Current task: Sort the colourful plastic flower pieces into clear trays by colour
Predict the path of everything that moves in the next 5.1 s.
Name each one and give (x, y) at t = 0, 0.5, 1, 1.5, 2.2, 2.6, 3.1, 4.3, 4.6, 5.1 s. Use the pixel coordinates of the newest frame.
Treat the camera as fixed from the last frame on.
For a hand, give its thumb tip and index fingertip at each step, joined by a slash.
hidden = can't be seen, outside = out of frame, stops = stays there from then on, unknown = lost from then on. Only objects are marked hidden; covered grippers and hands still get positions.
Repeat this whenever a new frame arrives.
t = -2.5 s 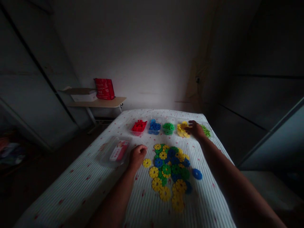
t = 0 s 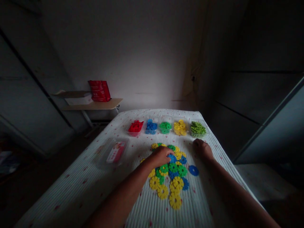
bunch of blue flower pieces: (171, 158) (169, 155) (167, 151) (167, 151) (152, 126) hidden hidden hidden hidden hidden
left hand: (169, 159)/(174, 155) (167, 158)/(171, 156) (164, 153)/(170, 148) (163, 154)/(165, 151) (145, 138)/(148, 136) (139, 152)/(142, 151) stops
right hand: (195, 144)/(194, 146) (195, 144)/(194, 146) (195, 144)/(194, 146) (195, 144)/(194, 146) (195, 145)/(193, 146) (189, 144)/(188, 145) (172, 148)/(173, 146) (176, 145)/(175, 146) (175, 146)/(175, 145) (177, 149)/(174, 145)

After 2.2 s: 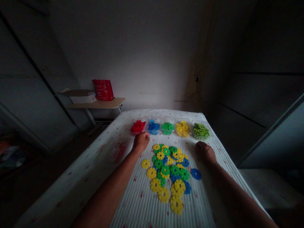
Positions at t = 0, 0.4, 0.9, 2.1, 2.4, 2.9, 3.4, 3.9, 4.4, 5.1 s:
bunch of green flower pieces: (173, 150) (173, 150) (173, 150) (176, 150) (176, 149) (177, 148) (170, 153) (169, 152) (170, 120) (167, 127)
left hand: (147, 138)/(150, 137) (140, 152)/(144, 152) stops
right hand: (197, 147)/(196, 148) (191, 146)/(190, 148) (173, 150)/(175, 148) (178, 147)/(177, 148) (177, 148)/(177, 147) (179, 151)/(176, 147) (170, 153)/(167, 151) (170, 154)/(168, 154) (169, 123)/(169, 119) (197, 149)/(196, 150)

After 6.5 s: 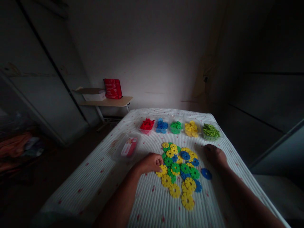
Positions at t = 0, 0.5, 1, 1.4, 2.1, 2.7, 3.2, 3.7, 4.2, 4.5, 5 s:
yellow flower piece: (160, 172) (165, 153) (169, 153) (170, 154) (190, 121) hidden hidden hidden hidden hidden hidden
yellow flower piece: (163, 170) (166, 153) (170, 153) (170, 154) (191, 121) hidden hidden hidden hidden hidden hidden
pile of mixed flower pieces: (181, 170) (181, 170) (181, 170) (181, 170) (181, 170) (180, 168) (176, 158) (176, 158) (174, 157) stops
blue flower piece: (206, 174) (206, 174) (206, 174) (206, 174) (206, 174) (206, 174) (206, 174) (196, 157) stops
blue flower piece: (185, 155) (185, 155) (185, 155) (185, 155) (185, 155) (185, 155) (182, 144) stops
left hand: (160, 172)/(161, 167) (164, 153)/(162, 151) (168, 155)/(170, 149) (168, 157)/(169, 153) (190, 122)/(186, 119) (203, 225)/(212, 202) (192, 174)/(196, 164) (194, 175)/(197, 165) (157, 147)/(161, 146) (156, 149)/(160, 148) (154, 150)/(160, 148)
right hand: (206, 149)/(204, 149) (205, 149)/(204, 149) (206, 149)/(204, 149) (205, 149)/(204, 149) (206, 148)/(203, 149) (205, 148)/(204, 150) (205, 148)/(203, 150) (210, 145)/(207, 146) (206, 149)/(203, 149) (205, 149)/(203, 150) (188, 149)/(185, 143)

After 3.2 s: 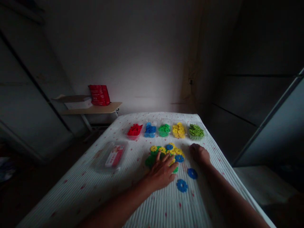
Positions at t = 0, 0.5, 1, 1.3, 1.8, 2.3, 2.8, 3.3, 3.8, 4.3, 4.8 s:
blue flower piece: (192, 173) (183, 158) stops
blue flower piece: (169, 147) (169, 146) (168, 147) (168, 147) (168, 147) (168, 147) (168, 147) (168, 147) (168, 147) (173, 141) (175, 141)
left hand: (178, 176)/(182, 165) (181, 177)/(183, 166) (145, 152)/(149, 151) (144, 155)/(148, 153) stops
right hand: (192, 148)/(190, 150) (195, 145)/(194, 146) (193, 148)/(190, 149) (192, 149)/(190, 150) (175, 151)/(173, 145) (173, 152)/(170, 149) (174, 153)/(172, 148) (171, 146)/(168, 142) (169, 148)/(165, 146) (178, 143)/(175, 142) (176, 141)/(174, 139)

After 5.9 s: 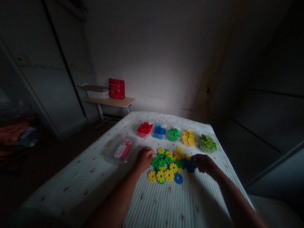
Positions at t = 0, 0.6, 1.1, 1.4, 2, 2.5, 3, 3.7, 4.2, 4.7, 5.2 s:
blue flower piece: (190, 168) (190, 168) (190, 167) (189, 164) (161, 127) hidden hidden hidden hidden hidden hidden
blue flower piece: (192, 161) (189, 166) (189, 166) (189, 163) (161, 126) hidden hidden hidden hidden hidden hidden
bunch of green flower pieces: hidden hidden hidden hidden hidden (155, 162) (155, 162) (154, 161) (160, 163) (162, 163) (162, 165)
left hand: (150, 156)/(155, 156) (150, 156)/(155, 156) (150, 156)/(155, 156) (150, 155)/(155, 156) (150, 156)/(155, 156) (150, 156)/(155, 156) (151, 156)/(154, 155) (152, 165)/(151, 161) (158, 163)/(160, 160) (160, 165)/(163, 160) (160, 166)/(160, 163)
right hand: (193, 164)/(190, 161) (193, 170)/(193, 169) (195, 171)/(195, 168) (193, 165)/(190, 163) (162, 125)/(165, 121) (189, 153)/(187, 153) (199, 159)/(196, 158) stops

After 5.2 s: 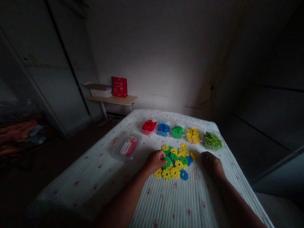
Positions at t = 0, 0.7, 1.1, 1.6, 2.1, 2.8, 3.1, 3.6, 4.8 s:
bunch of green flower pieces: (167, 161) (165, 156) (174, 157) (174, 158) (174, 159) (174, 159) (173, 158) (177, 130) (178, 130)
left hand: (165, 162)/(165, 159) (164, 157)/(161, 154) (172, 157)/(175, 150) (172, 158)/(174, 155) (170, 158)/(173, 155) (171, 160)/(174, 156) (169, 160)/(171, 156) (176, 130)/(175, 126) (157, 153)/(160, 153)

